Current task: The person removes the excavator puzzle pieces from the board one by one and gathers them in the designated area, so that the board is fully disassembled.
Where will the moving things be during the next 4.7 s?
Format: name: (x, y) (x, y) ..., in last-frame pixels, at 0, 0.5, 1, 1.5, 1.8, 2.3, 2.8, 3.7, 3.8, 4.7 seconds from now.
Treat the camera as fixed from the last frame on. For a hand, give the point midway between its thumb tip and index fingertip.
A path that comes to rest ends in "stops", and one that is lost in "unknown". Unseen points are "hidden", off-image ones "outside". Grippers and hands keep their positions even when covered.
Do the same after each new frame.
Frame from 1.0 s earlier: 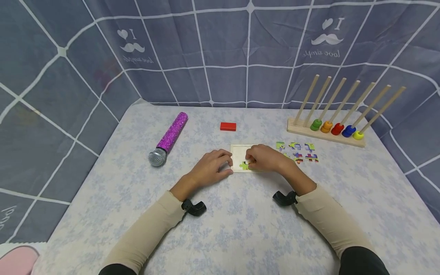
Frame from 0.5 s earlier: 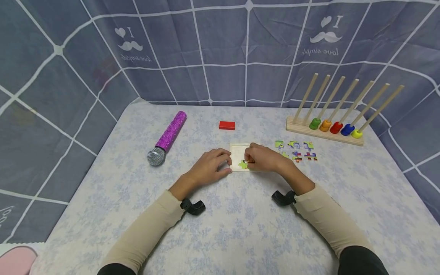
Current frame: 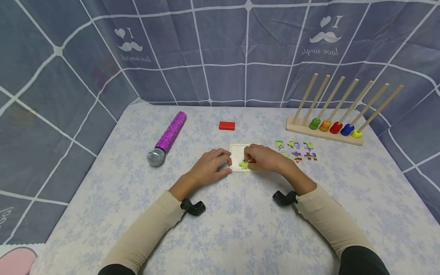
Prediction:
green jigsaw puzzle piece: (244, 164) (251, 158) (300, 169) stops
orange and green corner puzzle piece: hidden (256, 164) (256, 164) (256, 164) (256, 164) (256, 164) (256, 164) (255, 163) (256, 163) (308, 163)
right hand: (246, 164) (256, 158) (301, 166) (300, 167) (300, 167) (299, 167) (299, 161) (253, 167) (253, 166) (305, 159)

